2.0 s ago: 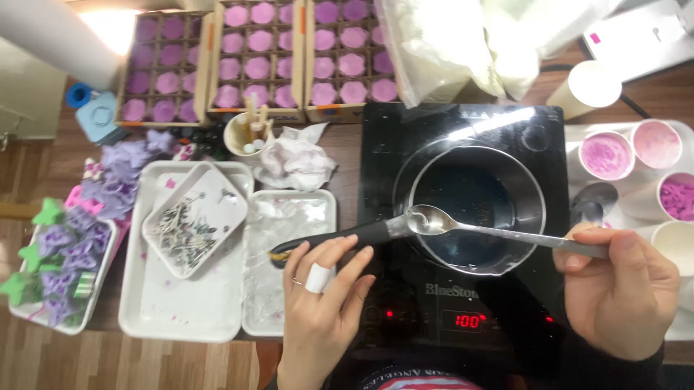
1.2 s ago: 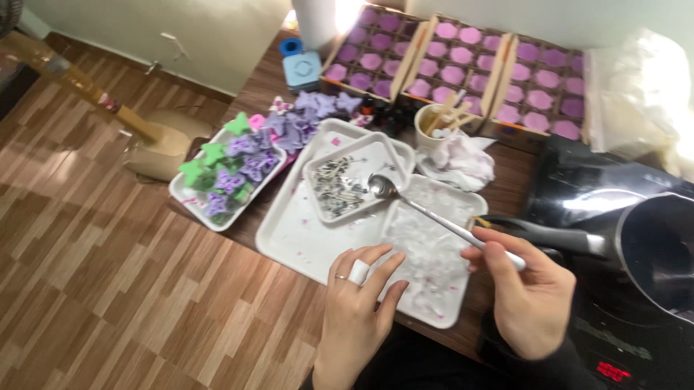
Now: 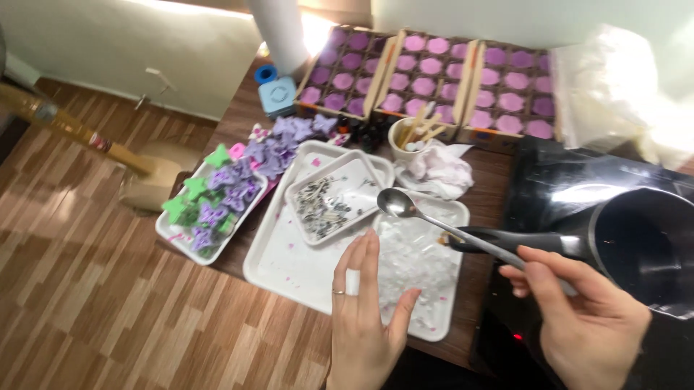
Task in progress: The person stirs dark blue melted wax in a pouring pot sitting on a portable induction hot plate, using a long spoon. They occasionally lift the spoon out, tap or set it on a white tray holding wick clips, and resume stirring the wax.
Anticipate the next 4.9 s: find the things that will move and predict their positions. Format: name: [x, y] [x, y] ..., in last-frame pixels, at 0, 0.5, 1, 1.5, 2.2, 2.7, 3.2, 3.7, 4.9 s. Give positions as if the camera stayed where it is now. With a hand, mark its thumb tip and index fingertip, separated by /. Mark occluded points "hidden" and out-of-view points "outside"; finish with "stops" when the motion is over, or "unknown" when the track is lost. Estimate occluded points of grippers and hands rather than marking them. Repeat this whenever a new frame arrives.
long metal spoon: [472, 239] outside outside [693, 334] [682, 327] [685, 305] [659, 319] [649, 319] [661, 325]
left hand: [416, 291]/[372, 236] [548, 315]/[546, 271] [558, 280]/[560, 247] [553, 277]/[552, 248] [548, 280]/[547, 250] [551, 281]/[551, 250] stops
right hand: [533, 262]/[528, 249] outside outside outside outside outside outside outside outside

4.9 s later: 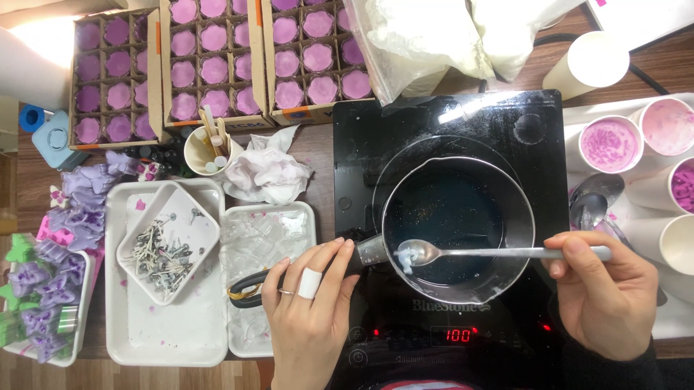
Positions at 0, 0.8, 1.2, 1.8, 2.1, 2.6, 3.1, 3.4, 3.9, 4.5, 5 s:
long metal spoon: [501, 252] [519, 246] [508, 245] [472, 319] [468, 319] [505, 263] [509, 252] [462, 251] [288, 266] [167, 265] [180, 285]
left hand: [354, 275]/[346, 244] [356, 276]/[347, 242] [357, 276]/[346, 243] [357, 277]/[345, 241] [356, 276]/[345, 241] [356, 278]/[345, 242] [349, 298]/[333, 259] [301, 330]/[277, 300] [163, 353]/[134, 337] [183, 296]/[145, 277] [176, 314]/[131, 294]
right hand: [578, 245]/[557, 248] [581, 235]/[568, 238] [576, 241]/[559, 241] [517, 354]/[521, 341] [518, 360]/[520, 349] [589, 262]/[568, 262] [623, 266]/[589, 266] [561, 273]/[536, 278] [348, 285]/[334, 274] [191, 285]/[183, 266] [208, 303]/[205, 282]

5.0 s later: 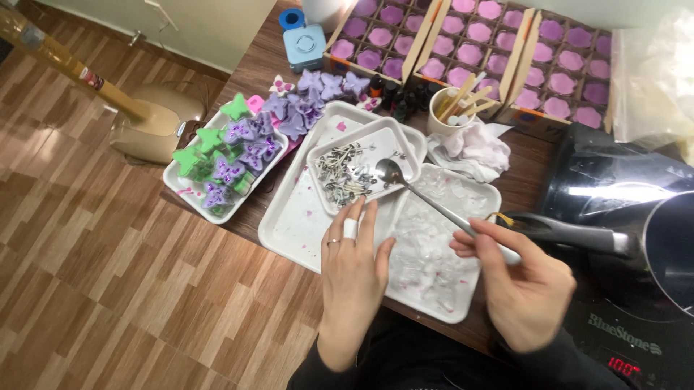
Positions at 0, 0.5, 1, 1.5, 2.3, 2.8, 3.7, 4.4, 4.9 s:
long metal spoon: [447, 212] [597, 253] outside outside outside outside outside outside outside
left hand: [390, 239]/[369, 202] [525, 306]/[521, 250] outside [615, 274]/[620, 241] stops
right hand: [481, 239]/[474, 221] outside/[677, 306] outside outside outside outside outside outside outside

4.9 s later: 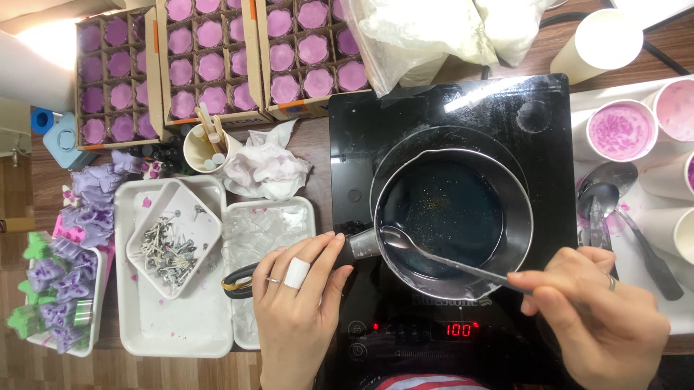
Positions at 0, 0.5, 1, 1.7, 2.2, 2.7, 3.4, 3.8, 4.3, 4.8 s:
long metal spoon: [472, 271] [465, 287] [486, 253] [496, 235] [432, 242] [285, 256] [179, 265] [178, 268] [224, 265] [315, 268]
left hand: [348, 266]/[336, 236] [349, 267]/[336, 236] [346, 268]/[333, 238] [342, 287]/[325, 254] [308, 333]/[284, 301] [204, 347]/[171, 324] [160, 332]/[129, 313] [160, 329]/[131, 308] [161, 340]/[122, 319] [210, 369]/[175, 347]
right hand: [535, 285]/[522, 270] [525, 309]/[515, 300] [566, 262]/[543, 256] [608, 251]/[572, 248] [547, 265]/[510, 261] [349, 266]/[327, 255] [204, 283]/[199, 264] [201, 285]/[197, 268] [265, 276]/[258, 260] [390, 287]/[369, 275]

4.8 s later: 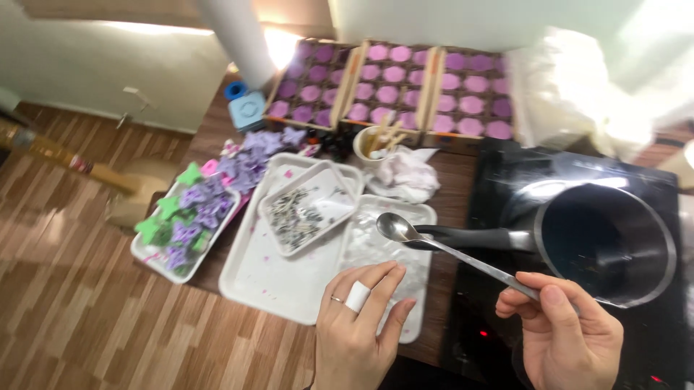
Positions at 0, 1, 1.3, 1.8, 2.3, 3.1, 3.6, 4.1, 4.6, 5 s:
long metal spoon: [472, 261] [658, 273] [674, 292] [622, 286] [670, 273] [624, 282] [654, 291] [648, 296] [617, 307] [659, 299]
left hand: [410, 298]/[397, 267] [504, 278]/[501, 250] [496, 275]/[497, 252] stops
right hand: [554, 287]/[529, 275] [686, 296]/[687, 280] outside [659, 286]/[644, 282] outside [654, 286]/[639, 279] outside outside/[680, 296] [688, 314]/[662, 315] outside

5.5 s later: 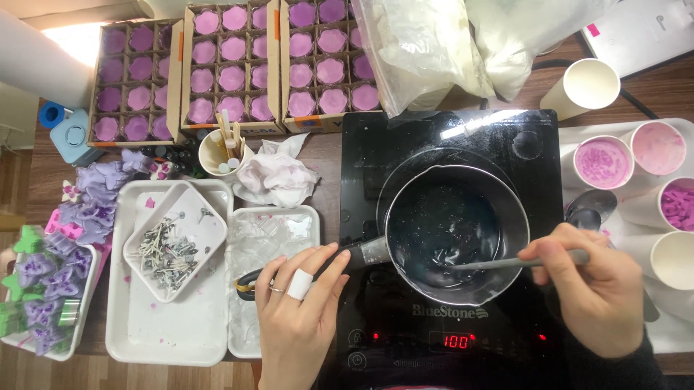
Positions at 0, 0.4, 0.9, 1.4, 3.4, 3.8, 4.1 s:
long metal spoon: [510, 262] [482, 261] [522, 225] [514, 236] [494, 219] [475, 224] [473, 227]
right hand: [542, 243]/[527, 257] [532, 254]/[512, 258] [557, 239]/[551, 226] [556, 239]/[550, 233] [531, 209]/[516, 209] [510, 215]/[496, 216] [516, 220]/[500, 218]

